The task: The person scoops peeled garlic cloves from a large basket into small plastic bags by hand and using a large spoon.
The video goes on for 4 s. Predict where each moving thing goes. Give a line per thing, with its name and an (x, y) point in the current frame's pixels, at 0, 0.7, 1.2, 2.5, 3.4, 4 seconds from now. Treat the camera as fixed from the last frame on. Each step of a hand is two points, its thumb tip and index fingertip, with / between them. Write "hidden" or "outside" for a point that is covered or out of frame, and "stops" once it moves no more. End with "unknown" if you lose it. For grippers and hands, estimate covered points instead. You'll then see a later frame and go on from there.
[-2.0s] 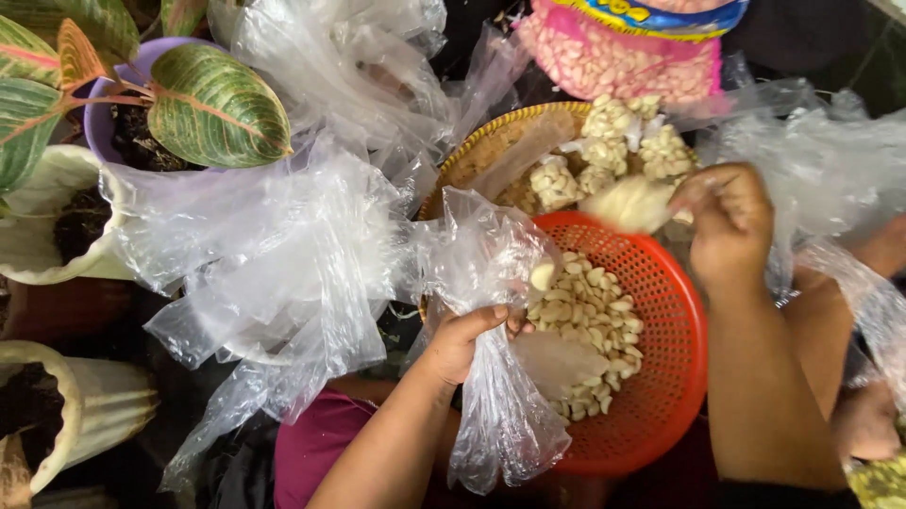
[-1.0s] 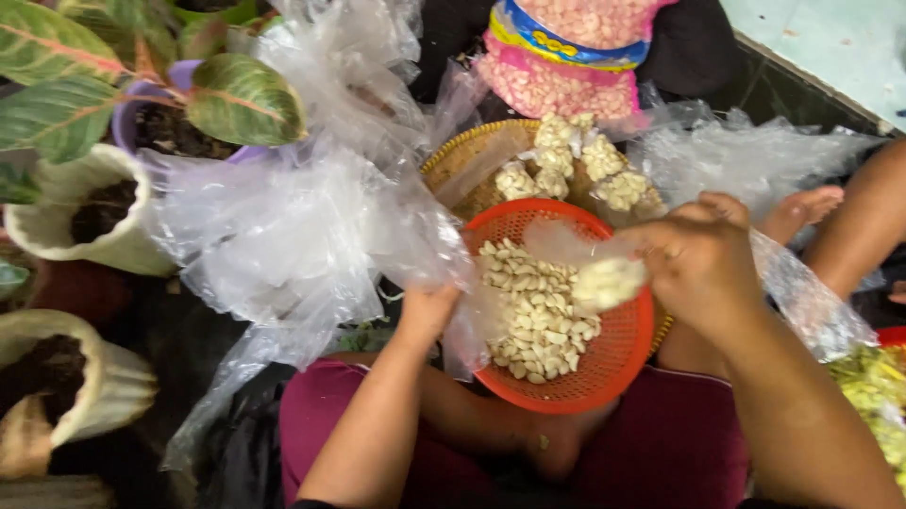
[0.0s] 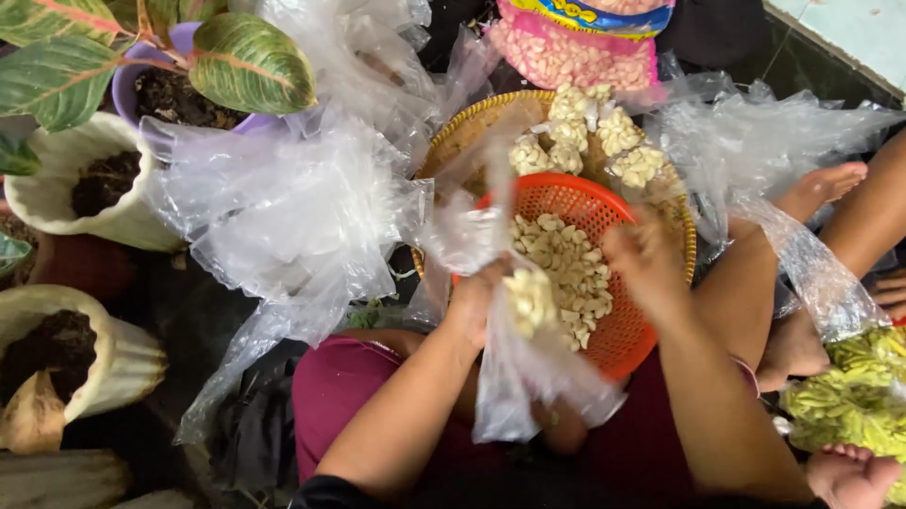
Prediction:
bunch of empty clear plastic bags: (488, 290) (506, 303) (464, 271) (480, 269) (460, 9) (424, 56)
small clear bag of garlic: (528, 301) (589, 258) (636, 232) (521, 268) hidden hidden
left hand: (515, 262)/(522, 263) (520, 254)/(509, 257) (478, 236)/(484, 230) (509, 256)/(497, 242) (427, 199)/(414, 187) (432, 209)/(430, 206)
right hand: (611, 236)/(619, 215) (626, 247)/(619, 251) (722, 184)/(710, 190) (513, 291)/(532, 212) (447, 55)/(497, 51) (433, 68)/(436, 73)

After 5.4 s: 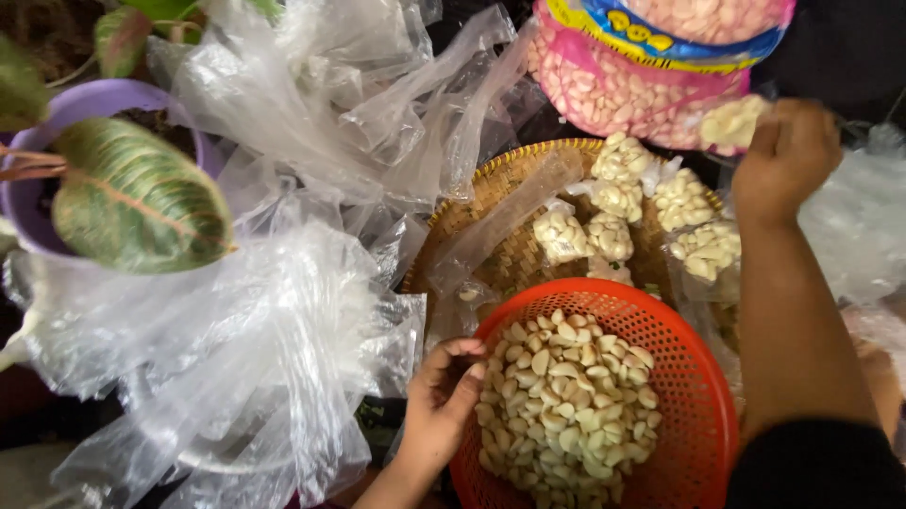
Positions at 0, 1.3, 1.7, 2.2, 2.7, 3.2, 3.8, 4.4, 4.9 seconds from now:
red plastic colander: (595, 410) (586, 496) (586, 496) (595, 466) (595, 443) stops
small clear bag of garlic: (733, 124) (559, 499) outside (763, 392) (603, 478) (455, 411) (441, 354) (533, 436) (527, 450)
small clear bag of garlic: (561, 235) (561, 235) (561, 235) (561, 235) (561, 235) (561, 235) (554, 226) outside outside
left hand: (477, 367)/(480, 347) (560, 461)/(585, 497) (537, 479)/outside (503, 447)/(514, 436) outside/(548, 445) (438, 392)/(436, 372) (498, 382)/(482, 359) outside/(574, 474) (547, 460)/(536, 461)
right hand: (776, 126)/(773, 126) outside outside outside outside (518, 389)/(517, 355) (534, 251)/(568, 222) (670, 382)/(665, 380) outside

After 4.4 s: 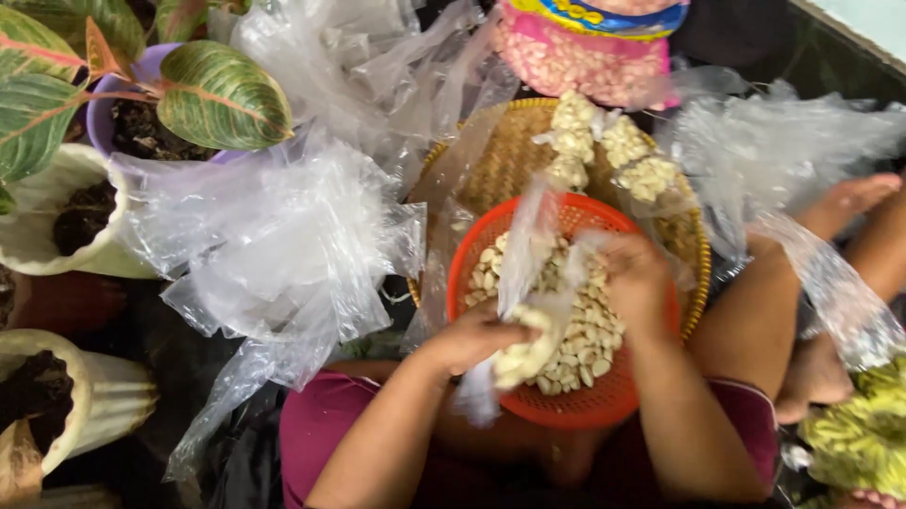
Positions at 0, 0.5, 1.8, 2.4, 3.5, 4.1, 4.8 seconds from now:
small clear bag of garlic: (510, 290) (508, 323) (473, 258) (461, 262) hidden hidden hidden
small clear bag of garlic: (527, 346) (535, 364) (614, 283) (521, 278) hidden hidden hidden
small clear bag of garlic: (566, 173) (566, 173) (566, 173) (566, 173) (504, 178) (491, 278) (535, 304)
bunch of empty clear plastic bags: hidden hidden hidden hidden (428, 234) (453, 264) (481, 282)
left hand: (540, 334)/(541, 306) (522, 309)/(516, 327) (502, 286)/(499, 273) (537, 323)/(529, 280) (480, 234)/(466, 231) (505, 283)/(473, 250) (537, 329)/(516, 272)
right hand: (609, 241)/(605, 240) (543, 368)/(537, 350) (772, 243)/(784, 229) (586, 228)/(570, 225) (537, 163)/(531, 156) (629, 263)/(622, 258) (564, 294)/(564, 281)

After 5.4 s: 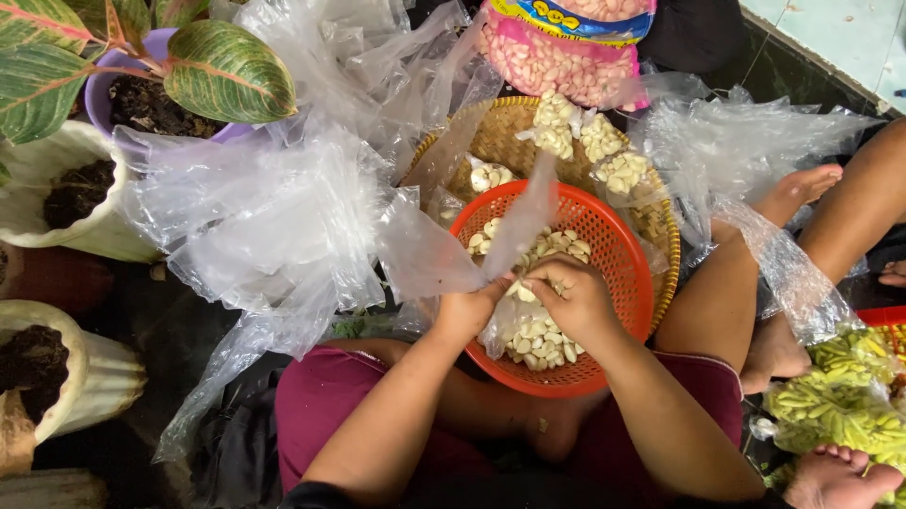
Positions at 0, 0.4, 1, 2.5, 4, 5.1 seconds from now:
small clear bag of garlic: (521, 294) (600, 219) (572, 201) hidden hidden hidden
small clear bag of garlic: hidden hidden hidden (522, 238) (565, 280) (580, 318)
bunch of empty clear plastic bags: (467, 271) (436, 249) (450, 257) (456, 248) (457, 255) (459, 257)
left hand: (513, 274)/(496, 263) (474, 244)/(475, 231) (497, 260)/(486, 222) (524, 264)/(506, 227) (476, 258)/(473, 254) (485, 266)/(477, 257)
right hand: (528, 282)/(527, 274) (651, 193)/(652, 198) (625, 176)/(621, 175) (560, 201)/(556, 205) (615, 224)/(615, 222) (596, 288)/(594, 280)

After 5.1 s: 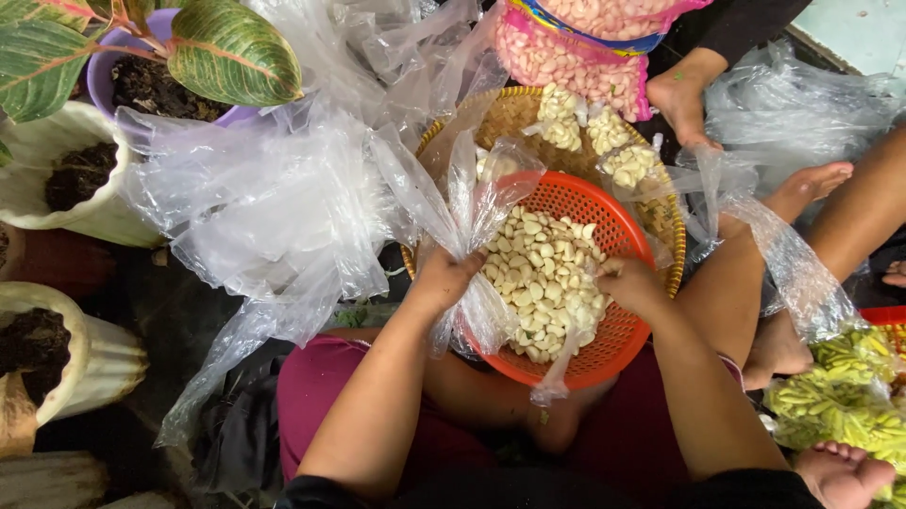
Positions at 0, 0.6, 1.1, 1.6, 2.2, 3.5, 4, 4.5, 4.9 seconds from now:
small clear bag of garlic: (580, 311) (618, 242) (622, 212) (610, 202) (629, 221) hidden hidden hidden hidden
small clear bag of garlic: (495, 164) (495, 164) (495, 164) (495, 164) (495, 164) (491, 176) (521, 240) (540, 318) (543, 274)
bunch of empty clear plastic bags: (462, 247) (462, 244) (455, 242) (456, 234) (458, 240) (425, 218) (483, 265) (500, 281) (495, 289)
left hand: (488, 256)/(479, 247) (482, 250)/(481, 245) (479, 244)/(479, 238) (484, 240)/(482, 240) (490, 241)/(484, 226) (447, 207)/(434, 212) (509, 271)/(498, 245) (538, 278)/(557, 294) (523, 273)/(545, 288)
right hand: (597, 282)/(595, 274) (700, 209)/(695, 214) (690, 191)/(689, 186) (672, 185)/(660, 176) (712, 202)/(685, 184) (488, 151)/(490, 155) (537, 226)/(532, 220) (619, 251)/(622, 234) (548, 307)/(546, 294)

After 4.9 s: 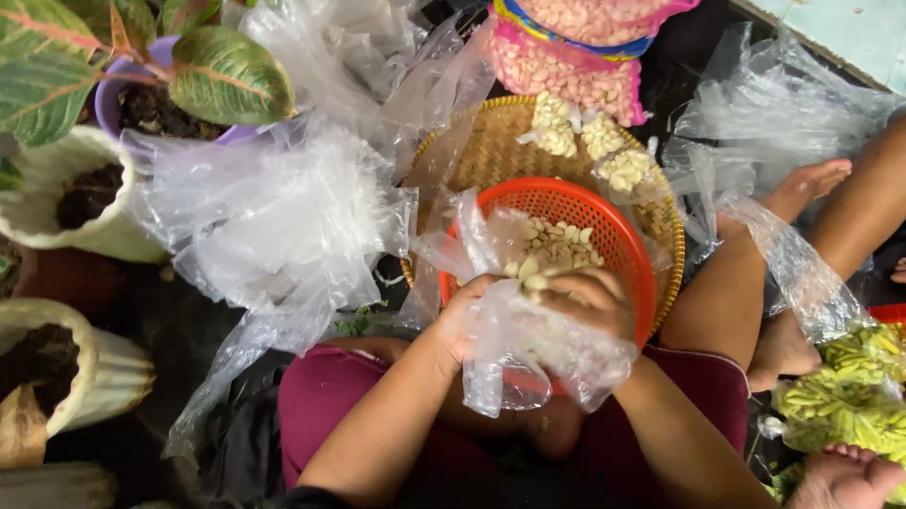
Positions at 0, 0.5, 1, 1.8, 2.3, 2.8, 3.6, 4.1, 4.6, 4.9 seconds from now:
small clear bag of garlic: (535, 280) (620, 228) (603, 212) (575, 184) (514, 295) hidden hidden hidden hidden hidden
small clear bag of garlic: (552, 113) (552, 113) (552, 113) (552, 113) (552, 113) (552, 113) (552, 113) (551, 124) (481, 237) (543, 318)
bunch of empty clear plastic bags: (488, 297) (448, 264) (452, 257) (450, 257) (453, 250) (490, 91) (355, 54) (356, 62) stops
left hand: (514, 279)/(537, 294) (476, 269)/(459, 241) (484, 265)/(476, 244) (492, 265)/(483, 243) (496, 238)/(487, 235) (464, 227)/(452, 215) (447, 240)/(451, 232) (448, 238)/(451, 236) (499, 254)/(475, 211) (540, 325)/(554, 312)
right hand: (541, 312)/(538, 299) (675, 191)/(679, 193) unknown

